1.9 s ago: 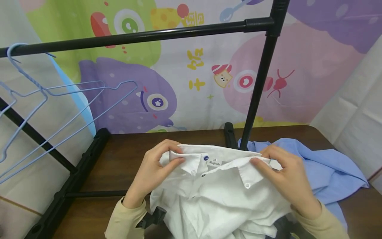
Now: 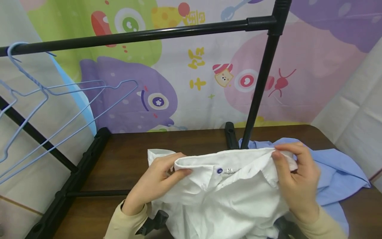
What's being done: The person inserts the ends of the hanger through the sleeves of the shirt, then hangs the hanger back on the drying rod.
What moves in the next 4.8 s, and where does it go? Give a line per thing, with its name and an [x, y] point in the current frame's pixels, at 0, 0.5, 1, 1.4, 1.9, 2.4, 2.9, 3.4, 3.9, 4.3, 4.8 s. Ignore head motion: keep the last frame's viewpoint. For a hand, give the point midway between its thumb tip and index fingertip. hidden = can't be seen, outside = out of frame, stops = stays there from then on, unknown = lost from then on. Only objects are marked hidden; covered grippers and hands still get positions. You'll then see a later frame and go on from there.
blue wire hanger: [45, 91] [45, 91] [45, 91] [45, 91] [45, 91] [45, 91] [45, 91] [47, 92] [42, 87] [44, 87] [69, 112]
left hand: [190, 167] [175, 150] [181, 153] [186, 156] [185, 152] [157, 137] [40, 87] [50, 92] [49, 87] [53, 87] [79, 114]
right hand: [269, 146] [247, 153] [243, 154] [244, 157] [238, 153] [237, 154] [238, 158] [236, 159] stops

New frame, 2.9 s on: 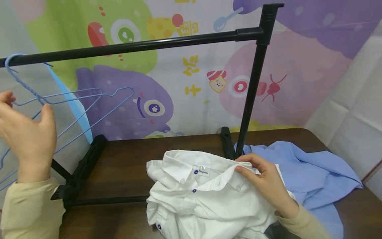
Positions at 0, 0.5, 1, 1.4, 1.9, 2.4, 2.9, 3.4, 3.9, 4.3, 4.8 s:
blue wire hanger: [43, 100] [42, 101] [38, 97] [40, 97] [64, 120] [81, 120] [72, 119] [62, 116] [114, 121] [137, 129] [150, 135]
left hand: [36, 96] [46, 100] [45, 96] [49, 96] [75, 122] [87, 120] [75, 117] [66, 115] [116, 119] [139, 127] [153, 134]
right hand: [233, 162] [231, 163] [230, 162] [230, 161] [229, 161] [225, 162] [221, 167] [217, 167] [217, 165] [222, 164] [225, 164]

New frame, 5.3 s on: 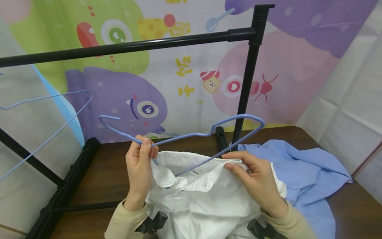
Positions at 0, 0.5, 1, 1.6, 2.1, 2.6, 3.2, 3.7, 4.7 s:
white button-up shirt: [206, 204] [204, 203] [205, 203] [207, 202] [207, 200] [209, 198] stops
blue wire hanger: [147, 145] [149, 149] [152, 149] [153, 150] [151, 151] [151, 150] [152, 149] [150, 150] [148, 153]
left hand: [149, 143] [152, 144] [157, 144] [157, 145] [155, 144] [155, 141] [156, 142] [151, 141] [147, 145]
right hand: [222, 160] [221, 156] [222, 160] [230, 158] [236, 158] [240, 155] [243, 153] [243, 152] [247, 146]

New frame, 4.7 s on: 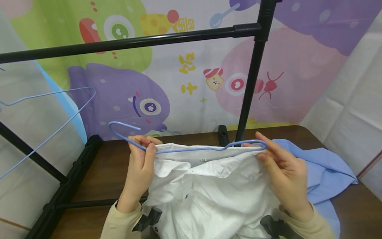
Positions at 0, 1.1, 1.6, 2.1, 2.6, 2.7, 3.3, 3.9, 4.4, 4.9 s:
white button-up shirt: [214, 197] [214, 196] [215, 195] [217, 196] [215, 200] [215, 199] [214, 201] [215, 203] [211, 209] [209, 212]
blue wire hanger: [151, 151] [151, 154] [153, 153] [155, 154] [156, 159] [157, 159] [158, 164] [153, 164] [150, 162] [158, 166]
left hand: [150, 143] [151, 146] [158, 143] [157, 144] [156, 149] [157, 150] [160, 149] [152, 151] [151, 149] [160, 149]
right hand: [251, 145] [262, 145] [261, 147] [264, 148] [264, 157] [265, 156] [260, 160] [261, 163] [259, 187] [244, 185]

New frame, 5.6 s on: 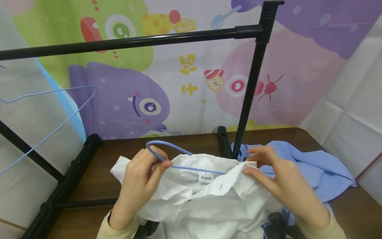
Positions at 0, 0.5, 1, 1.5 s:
blue wire hanger: [168, 164] [174, 165] [183, 172] [192, 167]
left hand: [168, 160] [174, 159] [183, 164] [184, 160]
right hand: [241, 160] [229, 173] [211, 178] [215, 172]

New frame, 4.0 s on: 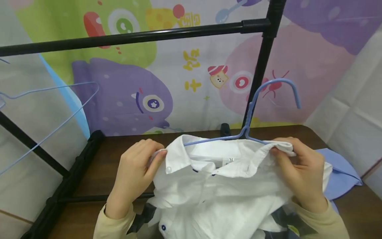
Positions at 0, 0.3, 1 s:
blue wire hanger: [245, 134] [243, 134] [234, 133]
left hand: [165, 149] [161, 152] [150, 148]
right hand: [265, 144] [264, 144] [257, 145]

